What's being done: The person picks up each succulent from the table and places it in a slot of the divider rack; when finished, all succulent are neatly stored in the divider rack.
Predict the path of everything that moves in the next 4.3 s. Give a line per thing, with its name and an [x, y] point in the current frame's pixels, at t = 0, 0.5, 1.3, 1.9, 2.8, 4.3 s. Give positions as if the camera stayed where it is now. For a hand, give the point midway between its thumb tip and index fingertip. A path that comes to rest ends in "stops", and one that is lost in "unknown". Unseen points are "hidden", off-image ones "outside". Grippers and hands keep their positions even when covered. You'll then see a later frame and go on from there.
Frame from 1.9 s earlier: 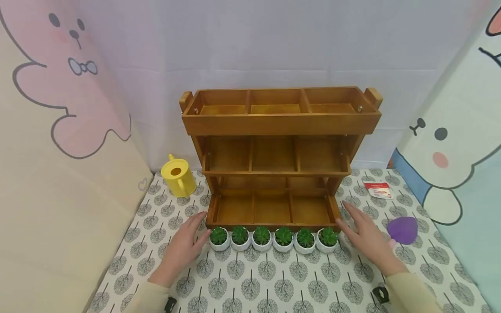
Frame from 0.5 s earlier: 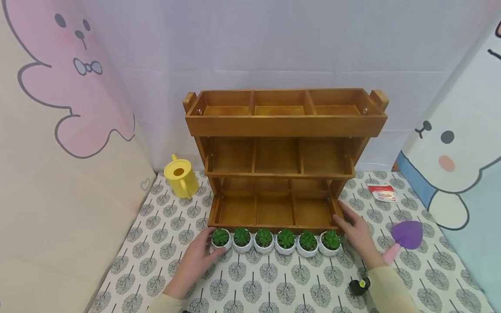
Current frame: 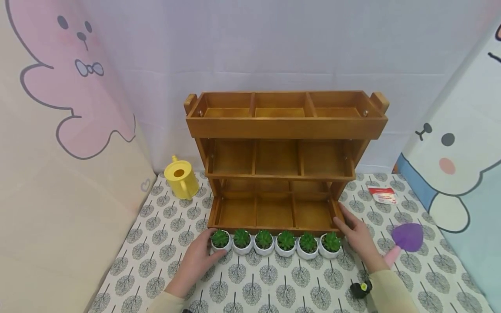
green succulent in white pot: [221, 241] [221, 241] [217, 239] [219, 220] [234, 211] [239, 211]
left hand: [220, 240] [220, 241] [217, 239] [219, 221] [234, 211] [238, 211]

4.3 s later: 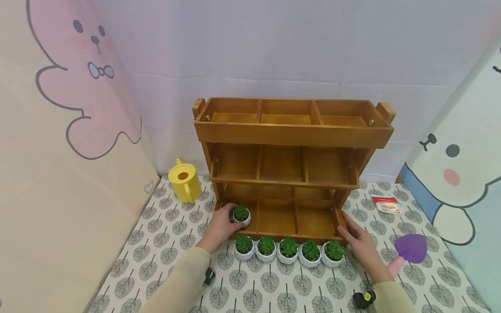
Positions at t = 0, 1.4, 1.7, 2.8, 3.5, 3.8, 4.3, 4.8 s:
left hand: [241, 215] [232, 235] [236, 241] [244, 247] [243, 248] [243, 248] [241, 247] [242, 245]

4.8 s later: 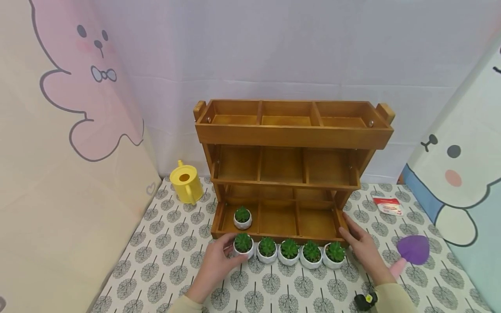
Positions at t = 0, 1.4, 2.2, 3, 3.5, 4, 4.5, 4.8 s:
green succulent in white pot: [243, 244] [262, 221] [278, 217] [284, 217] stops
left hand: [243, 246] [261, 220] [277, 218] [283, 218] [281, 218] [278, 216] [272, 222] [270, 226]

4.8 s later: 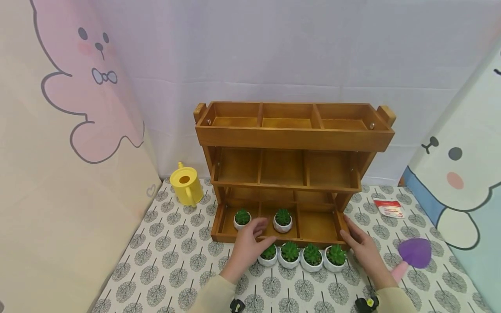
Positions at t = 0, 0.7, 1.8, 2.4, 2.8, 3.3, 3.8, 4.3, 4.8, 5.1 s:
green succulent in white pot: [268, 255] [268, 255] [267, 253] [267, 254] [267, 254] [267, 254] [266, 253] [266, 248] [269, 238] [274, 233]
left hand: [271, 228] [264, 242] [266, 252] [267, 255] [267, 255] [268, 256] [267, 254] [266, 248] [269, 239] [274, 232]

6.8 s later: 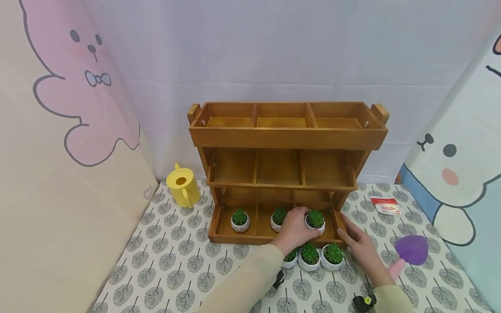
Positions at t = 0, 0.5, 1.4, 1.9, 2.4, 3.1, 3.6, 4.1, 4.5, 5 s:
left hand: [315, 222] [319, 223] [319, 224] [318, 224] [315, 225] [303, 236] [291, 243] [287, 249] [285, 255] [287, 255]

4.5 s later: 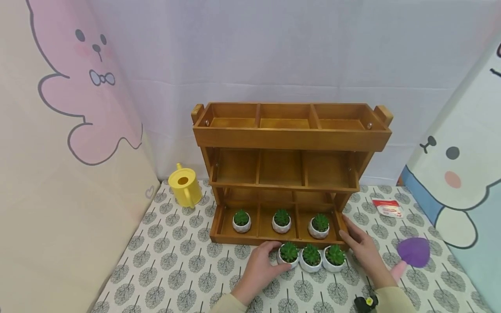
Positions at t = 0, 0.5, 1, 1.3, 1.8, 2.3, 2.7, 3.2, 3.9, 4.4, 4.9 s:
green succulent in white pot: [288, 255] [288, 255] [290, 257] [290, 257] [290, 257] [287, 256] [287, 253] [293, 247] [310, 232] [319, 216] [326, 194]
left hand: [286, 255] [288, 256] [291, 258] [291, 257] [291, 257] [289, 256] [289, 254] [293, 246] [310, 231] [320, 215] [327, 194]

